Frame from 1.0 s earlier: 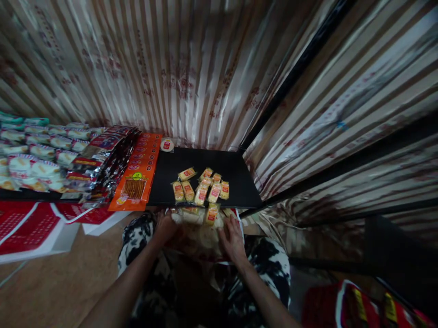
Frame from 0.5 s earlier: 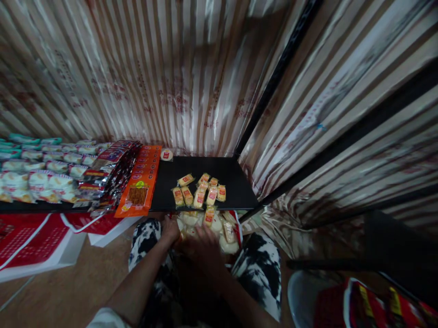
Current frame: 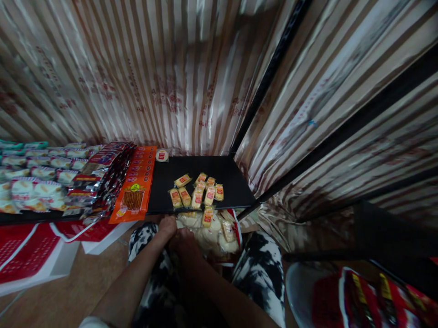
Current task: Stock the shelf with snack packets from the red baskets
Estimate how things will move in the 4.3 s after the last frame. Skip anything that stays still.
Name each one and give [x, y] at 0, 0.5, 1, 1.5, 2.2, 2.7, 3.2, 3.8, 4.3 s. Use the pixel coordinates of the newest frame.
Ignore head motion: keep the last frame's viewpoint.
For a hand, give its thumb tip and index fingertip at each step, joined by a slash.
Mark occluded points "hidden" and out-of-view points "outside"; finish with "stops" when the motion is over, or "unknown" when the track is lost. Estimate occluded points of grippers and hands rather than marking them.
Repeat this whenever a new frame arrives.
round white rice cracker packet: hidden [179, 231] [176, 227] [167, 203] [161, 175] [165, 161] [165, 158] stops
bunch of small yellow snack packets: [196, 192] [196, 192] [196, 192] [196, 192] [196, 192] [196, 192] [196, 192] [196, 192] [205, 185]
left hand: [175, 226]/[175, 223] [175, 234]/[175, 230] [175, 225]/[175, 224] [156, 204]/[163, 200] [156, 176]/[154, 176] [163, 168]/[163, 166] [166, 167]/[168, 162] [165, 169]/[168, 165] [176, 203]/[181, 197]
right hand: [174, 245]/[169, 241] [238, 259]/[238, 255] [228, 248]/[230, 245] [169, 199]/[173, 196] [161, 165]/[166, 159] [170, 159]/[170, 156] [169, 157]/[169, 155] [171, 157]/[172, 155] [180, 188]/[181, 180]

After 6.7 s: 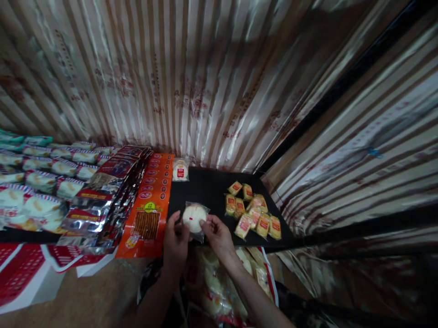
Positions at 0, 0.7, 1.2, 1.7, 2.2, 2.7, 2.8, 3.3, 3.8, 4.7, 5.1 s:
round white rice cracker packet: [195, 219] [183, 205] [183, 190] [182, 175] stops
round white rice cracker packet: hidden hidden hidden hidden hidden hidden hidden hidden [220, 315] [189, 235] [184, 203]
left hand: [191, 223]/[183, 215] [176, 205]/[181, 202] [178, 187]/[171, 177] [181, 196]/[183, 184] [179, 193]/[182, 186] [206, 240]/[211, 242] [221, 290]/[228, 287] [224, 288]/[227, 278] [213, 281]/[210, 273] [182, 238]/[176, 231] [178, 216]/[176, 210]
right hand: [200, 220]/[201, 221] [191, 203]/[195, 186] [184, 192]/[184, 188] [184, 180]/[186, 179] [184, 180]/[188, 176] [230, 244]/[228, 240] [242, 276]/[240, 272] [244, 306]/[237, 285] outside/[221, 288] [198, 231]/[196, 237] [189, 202]/[191, 200]

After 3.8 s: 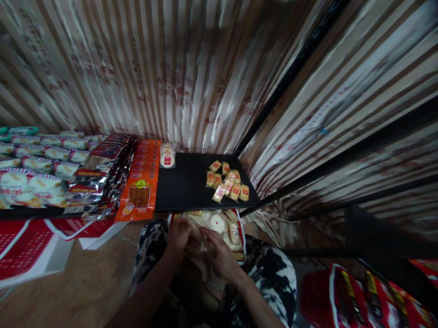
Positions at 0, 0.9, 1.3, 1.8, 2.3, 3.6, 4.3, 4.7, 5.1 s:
round white rice cracker packet: [196, 241] [175, 196] [172, 177] [169, 165] stops
round white rice cracker packet: hidden hidden hidden hidden hidden hidden [213, 240] [210, 221] [192, 209]
left hand: [193, 226]/[192, 222] [169, 199]/[165, 196] [167, 188]/[165, 184] [169, 178]/[169, 170] [170, 179]/[170, 170] [203, 244]/[205, 234] [208, 238]/[212, 225] unknown
right hand: [201, 252]/[199, 230] [181, 192]/[180, 199] [174, 175]/[177, 174] [175, 164]/[174, 162] [175, 164]/[175, 163] [212, 233]/[215, 218] [218, 229]/[215, 225] [221, 214]/[217, 215] [203, 207]/[202, 209]

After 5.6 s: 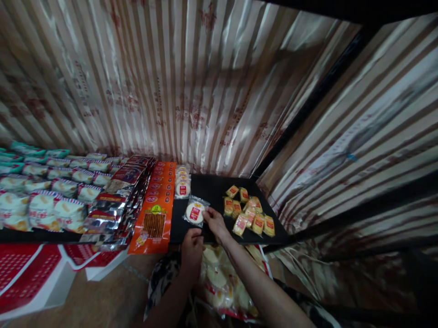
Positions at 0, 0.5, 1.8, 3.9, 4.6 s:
round white rice cracker packet: [196, 212] [185, 201] [183, 194] stops
round white rice cracker packet: hidden hidden hidden [249, 311] [194, 217]
left hand: [199, 238]/[200, 231] [187, 215]/[187, 204] [218, 288]/[219, 276] [233, 295]/[233, 277] [187, 226]/[181, 210]
right hand: [202, 212]/[200, 211] [190, 196]/[189, 195] [236, 271]/[232, 269] [259, 321]/[253, 309] [199, 217]/[199, 217]

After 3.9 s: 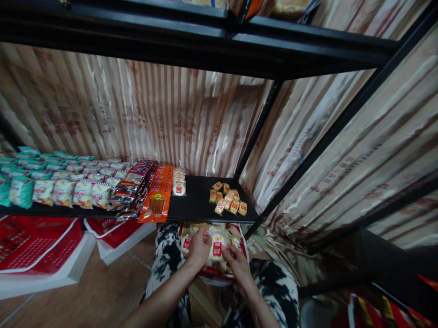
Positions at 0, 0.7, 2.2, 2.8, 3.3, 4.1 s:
round white rice cracker packet: [218, 246] [185, 196] [178, 189] [178, 188] stops
left hand: [208, 238]/[209, 230] [181, 203]/[177, 194] [179, 201]/[181, 196] [181, 201]/[182, 193] stops
right hand: [221, 247]/[221, 248] [189, 196]/[189, 198] [182, 191]/[184, 189] [185, 181]/[186, 183] [189, 175]/[188, 178] unknown

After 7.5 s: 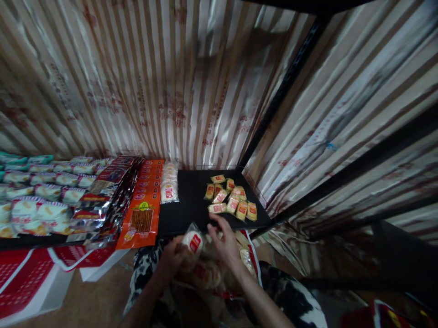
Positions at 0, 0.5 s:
round white rice cracker packet: [194, 242] [179, 251]
left hand: [187, 246]/[190, 240] [180, 234]/[180, 232]
right hand: [212, 224]/[210, 215] [186, 248]/[183, 247]

